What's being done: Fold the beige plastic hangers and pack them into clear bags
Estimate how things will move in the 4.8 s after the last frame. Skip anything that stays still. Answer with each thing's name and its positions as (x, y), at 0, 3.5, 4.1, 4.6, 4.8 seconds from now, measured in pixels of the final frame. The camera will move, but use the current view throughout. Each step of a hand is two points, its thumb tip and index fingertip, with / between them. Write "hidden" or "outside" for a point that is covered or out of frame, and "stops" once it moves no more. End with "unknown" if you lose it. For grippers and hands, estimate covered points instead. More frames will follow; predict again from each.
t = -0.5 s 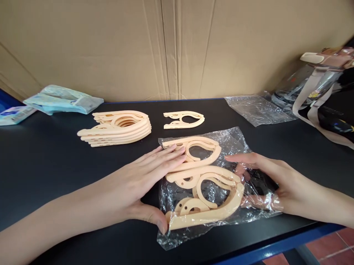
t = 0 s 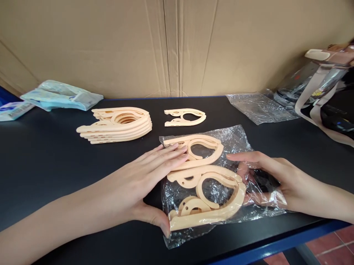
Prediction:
beige folding hanger: (185, 117) (185, 117) (185, 117) (192, 116) (223, 113)
left hand: (169, 237)/(190, 156) (160, 186)/(190, 153) (155, 165)/(176, 141) (155, 164)/(176, 140) (160, 164)/(177, 140)
right hand: (244, 197)/(224, 158) (247, 208)/(228, 167) (231, 113)/(222, 97) (194, 127)/(187, 101) (224, 126)/(218, 96)

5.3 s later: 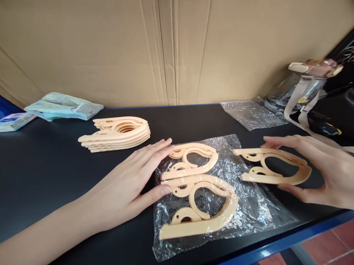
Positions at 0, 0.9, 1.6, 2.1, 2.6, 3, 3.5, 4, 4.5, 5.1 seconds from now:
clear plastic bag: (213, 191) (212, 191) (212, 191) (213, 192) (212, 192) (216, 187) (210, 186) (200, 181) (198, 180) (197, 180)
beige folding hanger: (191, 160) (191, 160) (191, 160) (191, 160) (191, 158) (192, 157) (194, 156) (190, 155) stops
beige folding hanger: (199, 205) (199, 205) (199, 205) (199, 205) (199, 206) (202, 201) (204, 202) (199, 197) (197, 193) (196, 193)
beige folding hanger: (273, 166) (221, 174) (201, 176) (196, 175) (195, 174) (198, 171) (201, 171) (195, 170) (192, 168) (192, 168)
left hand: (170, 185)/(176, 148) (172, 194)/(179, 151) (174, 195)/(179, 151) (173, 195)/(180, 153) (179, 201)/(188, 156) (250, 255)/(243, 197) (246, 259)/(241, 199) (225, 246)/(240, 237) (216, 227)/(222, 217) (213, 236)/(214, 229)
right hand: (276, 178)/(265, 141) (246, 184)/(235, 141) (234, 181)/(219, 147) (226, 178)/(214, 145) (245, 144)/(233, 136) (240, 142)/(236, 142) (210, 138)/(211, 139) (193, 142)/(195, 143) (191, 141)/(197, 134) (192, 141)/(196, 144)

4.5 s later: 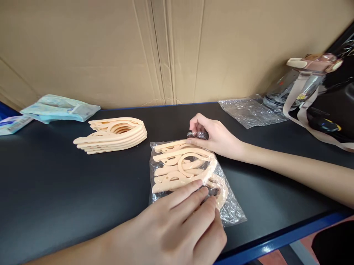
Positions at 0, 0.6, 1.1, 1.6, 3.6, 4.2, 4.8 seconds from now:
clear plastic bag: (192, 180) (192, 180) (192, 180) (192, 180) (181, 114) stops
beige folding hanger: (183, 154) (183, 154) (184, 153) (183, 154) (177, 106) stops
beige folding hanger: (192, 194) (191, 194) (192, 193) (192, 194) (180, 121) stops
beige folding hanger: (186, 169) (186, 169) (186, 169) (186, 169) (178, 110) stops
clear plastic bag: (251, 112) (251, 112) (251, 112) (251, 112) (224, 197) (211, 188) (199, 187)
left hand: (210, 228)/(217, 217) (208, 236)/(209, 229) (206, 226)/(214, 219) (207, 227)/(216, 219) (180, 190)/(175, 172) (167, 191)/(169, 155) (170, 196)/(170, 148)
right hand: (188, 141)/(193, 134) (188, 141)/(193, 143) (189, 165)/(192, 150) (188, 162)/(189, 147) unknown

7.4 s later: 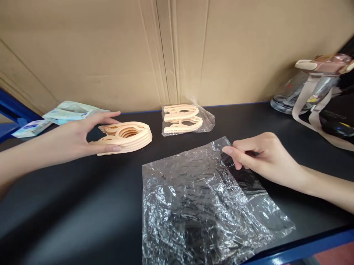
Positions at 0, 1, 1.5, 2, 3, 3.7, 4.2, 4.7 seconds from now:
clear plastic bag: (205, 205) (210, 205) (210, 205) (201, 199) (193, 200) (192, 198) (192, 193) (192, 190)
beige folding hanger: (122, 132) (194, 187) (261, 142) (229, 161) (200, 166) (182, 164) (181, 164) (179, 164)
left hand: (122, 142)/(118, 114) (194, 208)/(196, 151) (133, 176)/(113, 192) (152, 166)/(146, 169) (152, 170)/(151, 155) (160, 179)/(150, 157) (163, 175)/(152, 157) (162, 175)/(153, 155)
right hand: (222, 153)/(242, 172) (211, 203)/(198, 174) (261, 149)/(246, 125) (235, 172)/(218, 148) (226, 175)/(206, 147) (211, 170)/(200, 141) (211, 167)/(202, 144) (214, 165)/(198, 145)

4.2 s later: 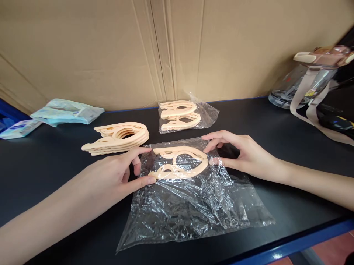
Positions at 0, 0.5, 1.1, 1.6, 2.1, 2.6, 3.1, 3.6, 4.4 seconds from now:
beige folding hanger: (117, 135) (117, 135) (117, 135) (117, 135) (117, 135) (117, 130) (199, 197) (217, 161) hidden
left hand: (160, 174)/(149, 155) (160, 174)/(150, 154) (158, 174)/(152, 154) (158, 174)/(151, 156) (117, 141)/(115, 106) (121, 140)/(113, 115) (185, 207)/(189, 165) (186, 204)/(185, 152) (160, 174)/(173, 154)
right hand: (210, 164)/(200, 141) (213, 162)/(197, 142) (216, 169)/(197, 153) (217, 175)/(196, 154) (232, 141)/(216, 139) (235, 143)/(217, 145) (216, 225)/(201, 180) (227, 178)/(208, 142) unknown

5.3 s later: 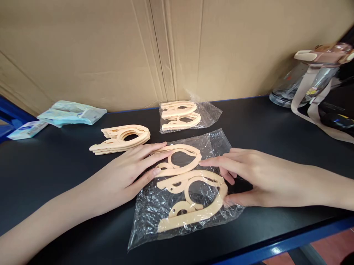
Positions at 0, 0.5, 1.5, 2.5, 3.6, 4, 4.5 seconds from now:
beige folding hanger: (192, 199) (187, 198) (176, 201) stops
beige folding hanger: (121, 137) (121, 137) (121, 137) (122, 137) (204, 169) (251, 139) (230, 148)
left hand: (161, 173)/(174, 153) (161, 187)/(173, 153) (161, 237)/(177, 161) (129, 147)/(128, 123) (189, 192)/(186, 149) (145, 161)/(147, 161) (145, 164)/(149, 160)
right hand: (224, 199)/(198, 168) (235, 186)/(199, 150) (256, 203)/(198, 162) (227, 148)/(209, 132) (215, 187)/(197, 150) (257, 145)/(238, 120) (244, 159)/(221, 130)

